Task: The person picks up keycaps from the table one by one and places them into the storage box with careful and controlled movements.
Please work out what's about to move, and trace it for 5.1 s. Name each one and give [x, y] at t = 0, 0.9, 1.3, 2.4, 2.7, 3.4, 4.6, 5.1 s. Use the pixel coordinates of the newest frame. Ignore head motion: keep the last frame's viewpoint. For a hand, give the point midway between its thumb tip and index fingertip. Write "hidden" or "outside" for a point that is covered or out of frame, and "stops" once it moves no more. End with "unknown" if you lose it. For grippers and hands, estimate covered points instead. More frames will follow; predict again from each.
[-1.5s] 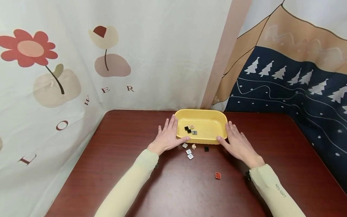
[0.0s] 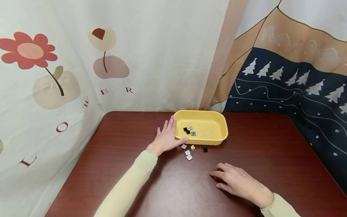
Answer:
right hand: [209, 181] [213, 159] [216, 144] [201, 125] [199, 127] [198, 130] [201, 143] [197, 157]

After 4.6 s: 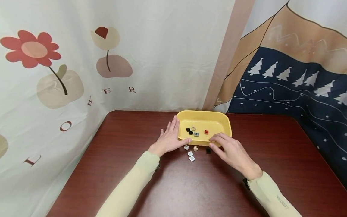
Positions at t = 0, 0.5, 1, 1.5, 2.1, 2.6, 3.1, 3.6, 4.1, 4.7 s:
black keycap: [208, 151] [209, 153] [211, 156] [212, 158] [214, 150] [216, 142] [215, 137] [214, 132] stops
right hand: [204, 145] [200, 159] [203, 158] [207, 161] [206, 154] [209, 144] [209, 133] [207, 128] [207, 129] [209, 126]

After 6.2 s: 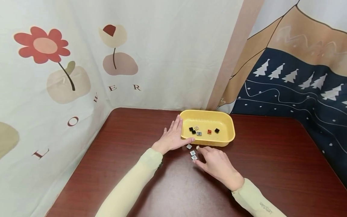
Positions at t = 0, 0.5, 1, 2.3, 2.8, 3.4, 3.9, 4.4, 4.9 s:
white keycap: [194, 157] [194, 157] [194, 157] [207, 152] [216, 141] [220, 132] [218, 128] [216, 127] [212, 127]
right hand: [191, 157] [189, 159] [189, 158] [201, 153] [210, 141] [215, 132] [213, 128] [210, 126] [206, 127]

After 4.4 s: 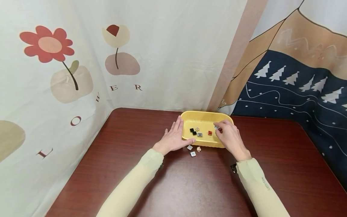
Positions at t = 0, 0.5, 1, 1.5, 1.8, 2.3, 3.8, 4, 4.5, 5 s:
white keycap: [217, 128] [213, 128] [210, 129] [210, 137] stops
right hand: [211, 127] [207, 127] [205, 131] [205, 127] [206, 126] [204, 134] [184, 157] [184, 158] [190, 161] [196, 161]

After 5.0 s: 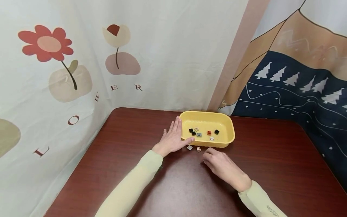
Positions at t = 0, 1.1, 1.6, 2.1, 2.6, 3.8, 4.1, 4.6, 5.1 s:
right hand: [198, 163] [215, 135] [214, 131] [211, 130] [212, 129] [191, 156] [191, 157] [194, 158] [197, 161]

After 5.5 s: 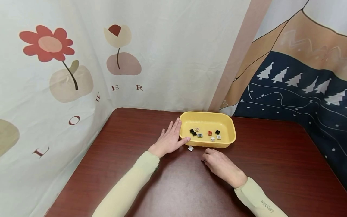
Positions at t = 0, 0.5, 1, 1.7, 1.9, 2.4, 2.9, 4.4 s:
right hand: [200, 163] [200, 164] [201, 151] [203, 133] [203, 131] [202, 132] [202, 133] [191, 150]

